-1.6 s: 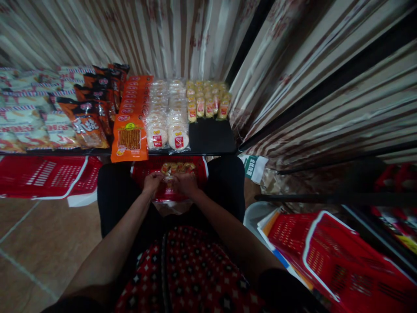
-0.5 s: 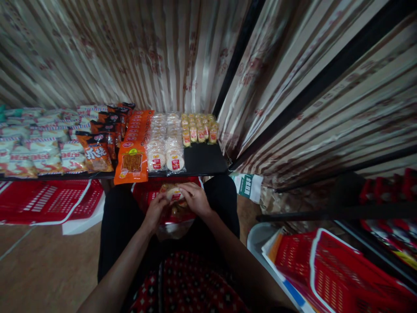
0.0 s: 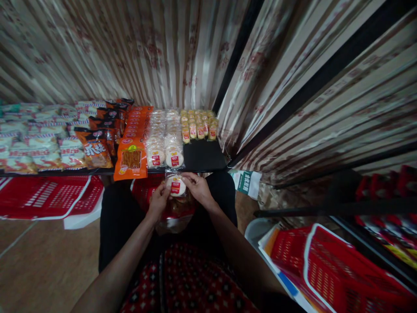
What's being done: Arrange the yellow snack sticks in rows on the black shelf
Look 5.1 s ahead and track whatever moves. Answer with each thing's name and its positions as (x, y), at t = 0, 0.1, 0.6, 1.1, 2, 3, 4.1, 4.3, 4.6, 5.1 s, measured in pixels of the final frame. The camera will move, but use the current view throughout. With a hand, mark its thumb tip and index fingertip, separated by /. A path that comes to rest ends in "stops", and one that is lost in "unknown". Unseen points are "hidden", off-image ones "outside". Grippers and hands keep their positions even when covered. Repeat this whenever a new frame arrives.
round white rice cracker pack: (175, 185) (174, 184) (169, 176) (175, 163) (175, 156) stops
left hand: (174, 186)/(172, 187) (172, 184)/(172, 186) (167, 179)/(166, 177) (173, 171)/(165, 162) (174, 165)/(166, 154) (175, 164)/(172, 159) (175, 165)/(174, 163) (174, 167)/(174, 166) (173, 175)/(175, 171) (177, 166)/(178, 162)
right hand: (183, 179)/(180, 176) (182, 179)/(180, 176) (175, 179)/(174, 177) (181, 168)/(181, 163) (181, 164)/(182, 159) (180, 162)/(182, 158) (182, 163)/(185, 156) (184, 165)/(187, 158) (185, 173)/(185, 169) (184, 165)/(184, 162)

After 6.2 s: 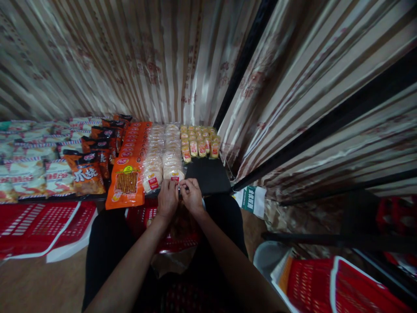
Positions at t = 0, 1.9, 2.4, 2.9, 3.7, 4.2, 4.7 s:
yellow snack stick packet: hidden (163, 222) (166, 217) (169, 219) (187, 210) (197, 196) (202, 179)
left hand: (177, 186)/(177, 186) (165, 212)/(163, 205) (165, 212)/(165, 209) (169, 212)/(167, 209) (184, 212)/(183, 210) (196, 203)/(196, 194) (205, 187)/(202, 180)
right hand: (182, 186)/(179, 185) (173, 206)/(173, 204) (171, 209)/(174, 202) (172, 215)/(168, 212) (190, 217)/(188, 213) (202, 202)/(200, 196) (205, 184)/(203, 180)

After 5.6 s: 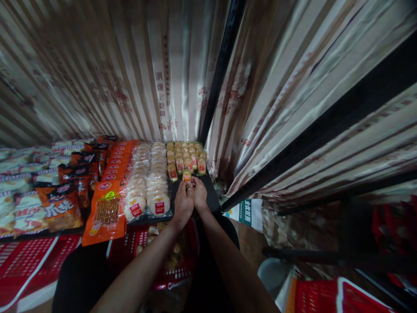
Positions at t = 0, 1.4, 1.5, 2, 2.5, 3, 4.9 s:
yellow snack stick packet: (187, 177) (182, 171) stops
left hand: (189, 188)/(188, 182) (183, 180)/(182, 175) stops
right hand: (189, 183)/(188, 179) (185, 173)/(185, 170) (184, 172)/(184, 169) (183, 174)/(184, 174) (185, 176)/(184, 177) (188, 187)/(185, 183) unknown

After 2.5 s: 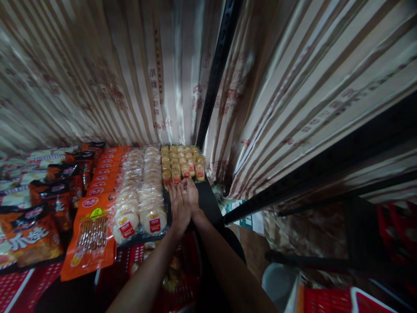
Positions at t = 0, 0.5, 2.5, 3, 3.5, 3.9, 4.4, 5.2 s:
yellow snack stick packet: hidden hidden hidden hidden (164, 256) (172, 262) (184, 246) (191, 214)
right hand: (182, 185)/(181, 186) (186, 197)/(182, 192) unknown

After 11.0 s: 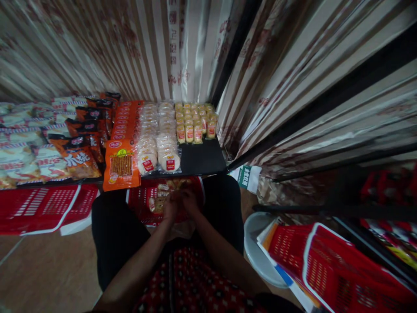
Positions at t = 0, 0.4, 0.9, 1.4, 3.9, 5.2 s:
yellow snack stick packet: hidden (178, 196) (181, 196) (183, 190) (210, 144) (209, 131)
left hand: (174, 199)/(176, 192) (174, 200)/(175, 193) (183, 202)/(181, 198) (184, 197)/(182, 197) (208, 149)/(206, 145) (210, 139)/(208, 135)
right hand: (182, 195)/(178, 193) (186, 191)/(181, 191) (185, 185)/(182, 187) (192, 189)/(188, 186) (210, 153)/(213, 143) unknown

